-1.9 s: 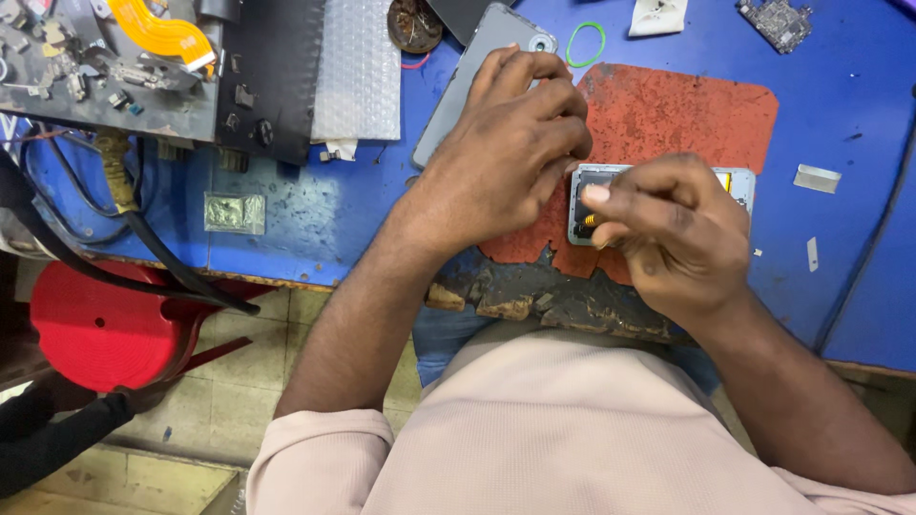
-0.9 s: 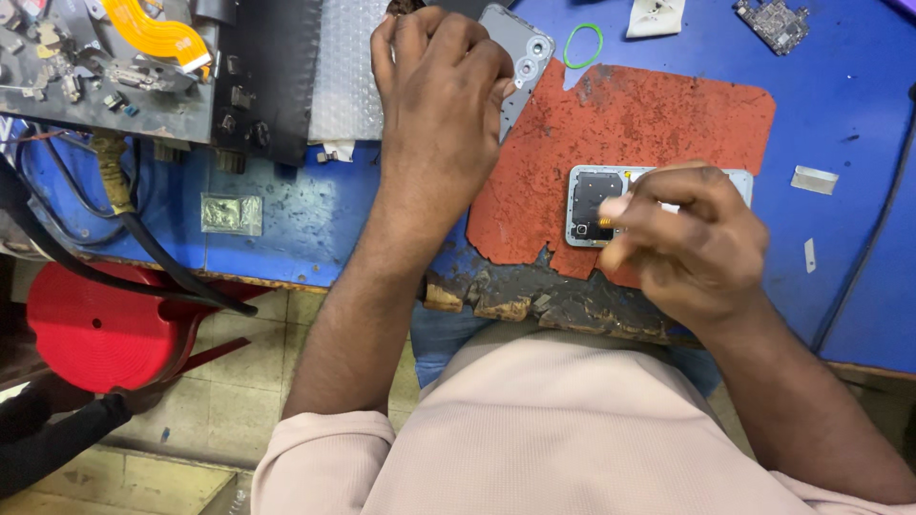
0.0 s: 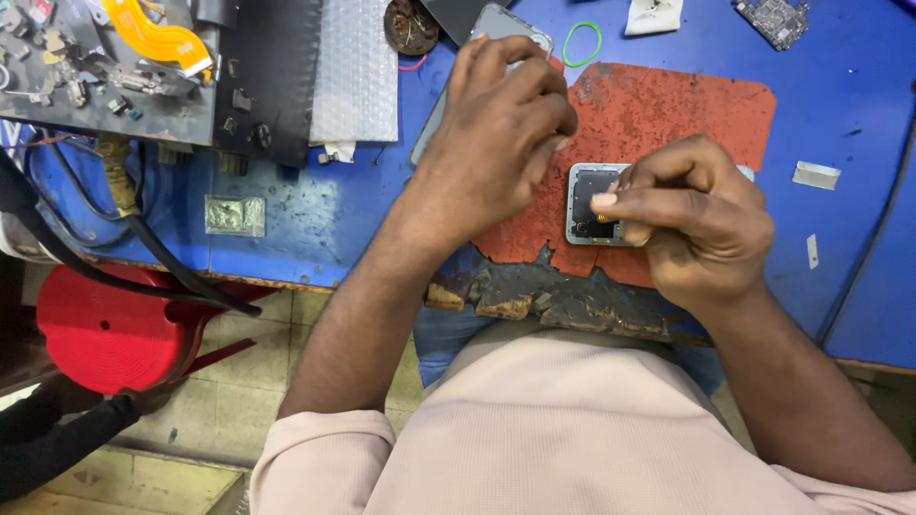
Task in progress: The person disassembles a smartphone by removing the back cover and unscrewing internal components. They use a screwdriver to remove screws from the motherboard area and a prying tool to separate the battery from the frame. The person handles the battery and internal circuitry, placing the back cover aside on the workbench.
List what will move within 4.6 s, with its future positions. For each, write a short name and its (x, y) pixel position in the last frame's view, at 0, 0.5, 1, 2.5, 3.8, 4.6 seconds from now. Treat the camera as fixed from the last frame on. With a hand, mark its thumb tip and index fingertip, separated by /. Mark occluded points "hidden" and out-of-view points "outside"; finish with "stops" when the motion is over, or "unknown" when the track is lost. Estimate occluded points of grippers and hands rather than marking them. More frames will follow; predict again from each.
yellow precision screwdriver: (604, 216) (607, 214) (610, 212) hidden hidden (637, 158)
left hand: (553, 140)/(562, 126) (563, 164)/(569, 152) (564, 173)/(570, 161) (547, 115)/(546, 96) (564, 162)/(567, 145) (536, 128)/(536, 111)
right hand: (614, 218)/(604, 196) (637, 213)/(603, 202) (649, 208)/(620, 185) (643, 206)/(580, 178) (626, 184)/(590, 152) (637, 148)/(647, 112)

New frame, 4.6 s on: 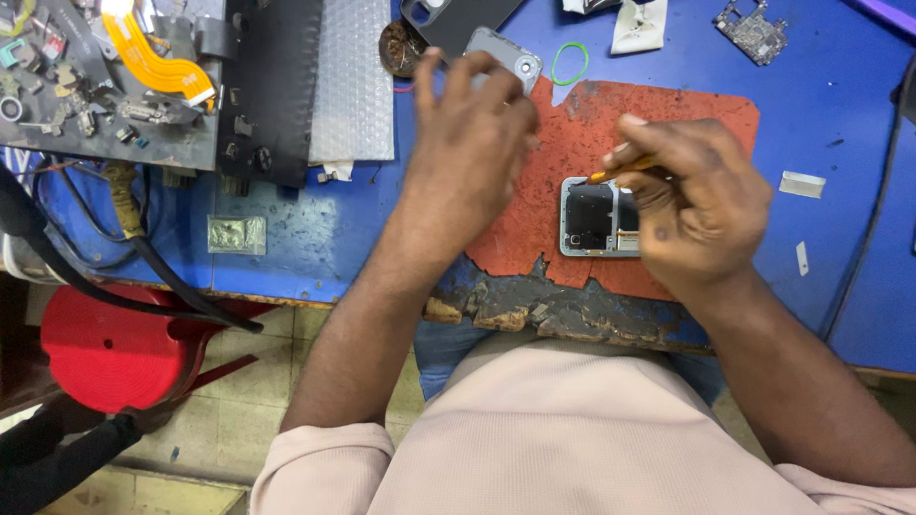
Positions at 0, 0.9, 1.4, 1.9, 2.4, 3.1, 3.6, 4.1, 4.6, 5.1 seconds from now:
yellow precision screwdriver: (624, 169) (587, 173) (586, 175) (594, 175) (592, 175) (647, 168) (642, 162) hidden hidden hidden
left hand: (529, 140)/(529, 124) (493, 102)/(487, 93) (567, 236)/(582, 164) (558, 213)/(586, 170) (558, 211)/(581, 166) (585, 209)/(585, 180) (495, 112)/(507, 101) (496, 122)/(490, 113) (526, 135)/(523, 120) (561, 192)/(587, 169)
right hand: (625, 159)/(631, 125) (628, 167)/(578, 145) (624, 181)/(577, 153) (615, 182)/(579, 149) (608, 171)/(583, 140) (642, 156)/(649, 121) (640, 151)/(637, 115) (627, 197)/(575, 195) (637, 177)/(594, 162) (634, 164)/(603, 145)

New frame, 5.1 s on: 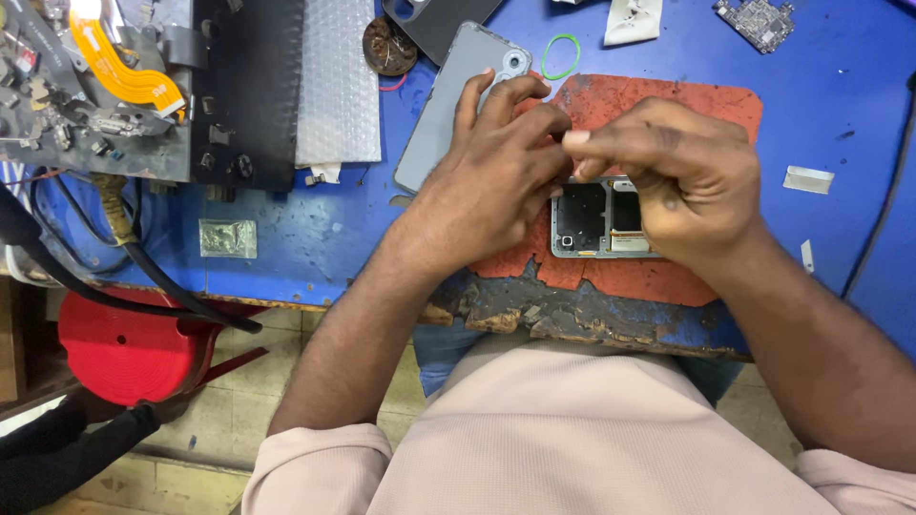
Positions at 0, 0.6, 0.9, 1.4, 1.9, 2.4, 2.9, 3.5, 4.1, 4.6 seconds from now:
light blue smartphone: (641, 219) (641, 219) (641, 219) (641, 219) (641, 219) (641, 219) (641, 219) (641, 219) (641, 219) (687, 168)
yellow precision screwdriver: hidden (590, 169) (587, 176) (642, 157) (699, 128) (690, 129) (721, 94) (675, 130) (678, 147) (678, 147)
left hand: (547, 187)/(573, 162) (545, 191)/(565, 167) (543, 193)/(562, 174) (574, 204)/(576, 177) (575, 184)/(576, 163) (583, 177)/(582, 167) (585, 176)/(578, 158) (468, 109)/(463, 93) (404, 132)/(409, 123) (138, 237)/(119, 224)
right hand: (618, 155)/(579, 138) (616, 159)/(577, 132) (618, 164)/(578, 132) (649, 140)/(645, 107) (701, 120)/(731, 76) (688, 125)/(712, 84) (723, 91)/(741, 46) (672, 126)/(655, 84) (638, 200)/(635, 140) (720, 212)/(701, 141)

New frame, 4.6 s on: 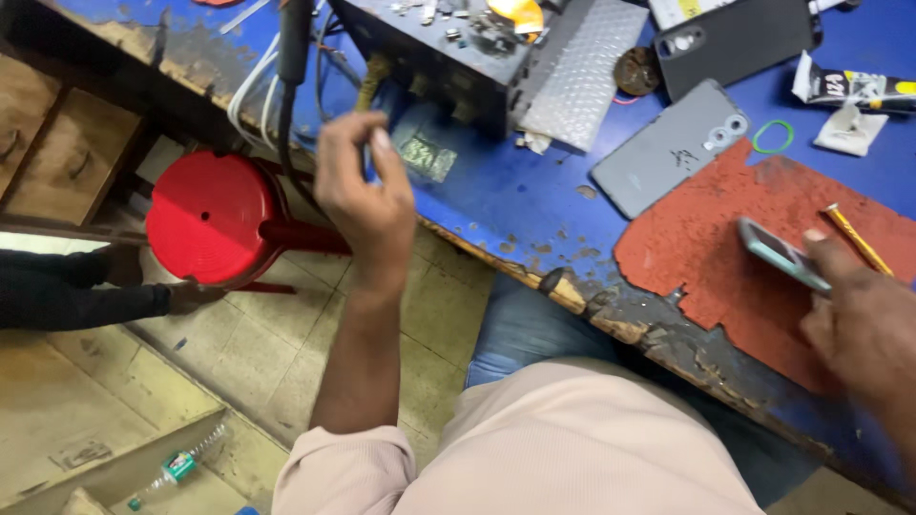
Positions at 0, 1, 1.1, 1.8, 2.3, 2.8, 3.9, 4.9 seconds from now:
light blue smartphone: (789, 259) (662, 196) (650, 190) (461, 195) (420, 181) (426, 185) (567, 248) (736, 277)
left hand: (380, 133)/(382, 116) (260, 46)/(248, 24) (273, 73)/(254, 53) (300, 128)/(297, 111) (322, 150)/(318, 136) (332, 158)/(325, 145) (480, 209)/(482, 195) (699, 202)/(707, 195)
right hand: (808, 303)/(807, 241) (685, 206)/(705, 142) (661, 207)/(697, 150) (492, 200)/(496, 158) (450, 189)/(446, 141) (455, 193)/(450, 146) (585, 254)/(588, 197) (758, 278)/(755, 229)

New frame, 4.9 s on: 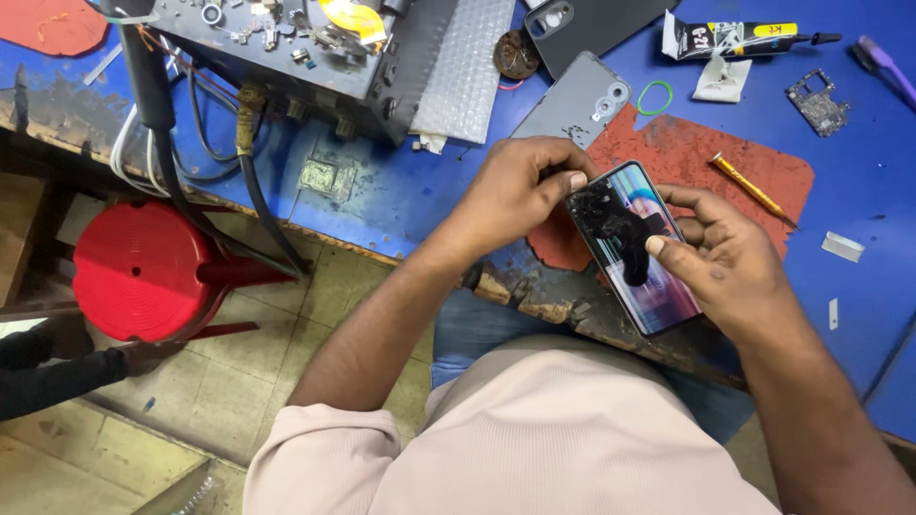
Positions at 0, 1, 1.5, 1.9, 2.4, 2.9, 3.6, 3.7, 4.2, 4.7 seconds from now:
light blue smartphone: (635, 249) (687, 252) (683, 209) (657, 201) (664, 204) (657, 207) (689, 214) (690, 213) (708, 209) (732, 222)
left hand: (583, 179)/(591, 171) (557, 72)/(552, 67) (706, 205)/(667, 137) (668, 172)/(620, 121) (673, 177)/(624, 126) (670, 183)/(621, 129) (681, 193)/(652, 151) (689, 195)/(656, 152) (707, 228)/(678, 171) (740, 255)/(722, 189)
right hand: (655, 248)/(652, 198) (705, 253)/(713, 201) (680, 248)/(734, 179) (720, 285)/(767, 228) (715, 280)/(760, 233) (703, 281)/(742, 259) (715, 244)/(760, 208) (718, 234)/(761, 202) (735, 218)/(777, 198) (773, 212)/(802, 192)

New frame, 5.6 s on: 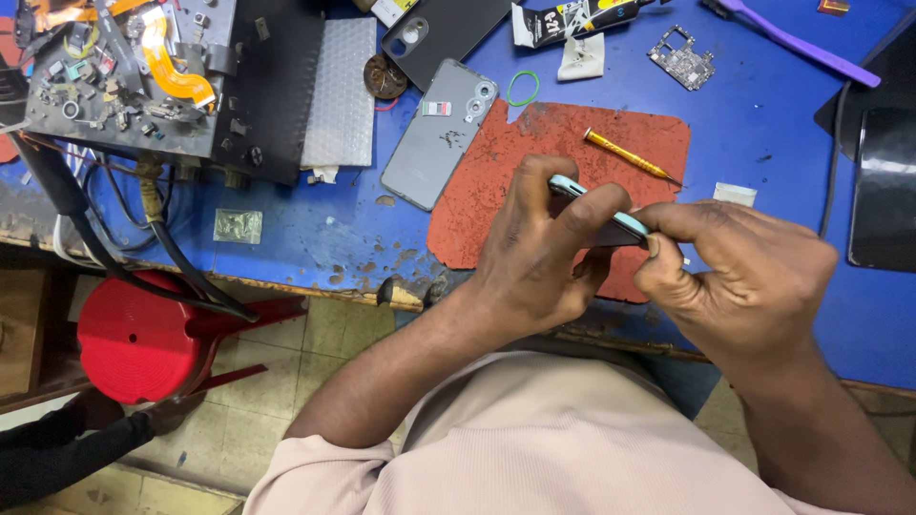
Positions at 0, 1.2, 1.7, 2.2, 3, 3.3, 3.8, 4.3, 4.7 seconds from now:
light blue smartphone: (598, 219) (591, 221) (630, 210) (568, 215) (573, 213) (571, 213) (573, 231) (590, 233) (622, 239)
left hand: (602, 246)/(621, 196) (634, 254)/(672, 183) (517, 175)/(521, 121) (544, 177)/(516, 168) (571, 209)/(546, 170) (577, 231)/(553, 175) (616, 240)/(586, 163) (592, 238)/(628, 202) (643, 262)/(678, 232)
right hand: (642, 226)/(655, 219) (656, 208)/(684, 205) (760, 238)/(750, 243) (639, 248)/(634, 239) (598, 224)/(586, 200) (587, 203)/(590, 192) (595, 209)/(601, 197) (628, 238)/(629, 223) (626, 267)/(663, 258)

